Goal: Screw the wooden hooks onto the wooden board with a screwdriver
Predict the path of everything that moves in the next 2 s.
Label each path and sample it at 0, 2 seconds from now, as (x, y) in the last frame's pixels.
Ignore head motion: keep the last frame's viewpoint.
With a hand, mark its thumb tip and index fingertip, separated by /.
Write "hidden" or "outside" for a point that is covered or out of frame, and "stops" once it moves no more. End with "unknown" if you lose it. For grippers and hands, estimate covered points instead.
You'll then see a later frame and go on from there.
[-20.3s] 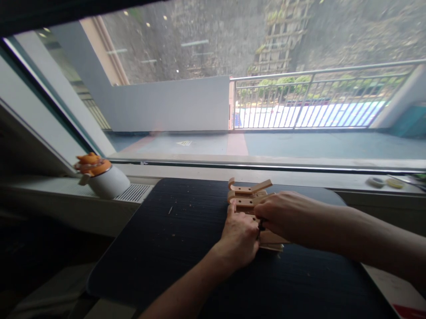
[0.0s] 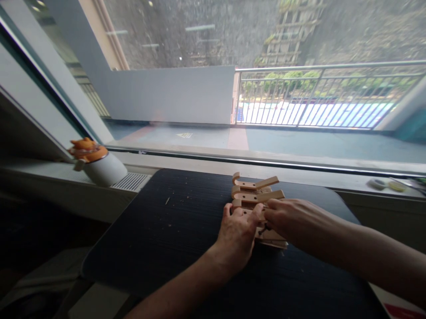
left hand: (252, 230)/(262, 204) (224, 209)/(227, 209)

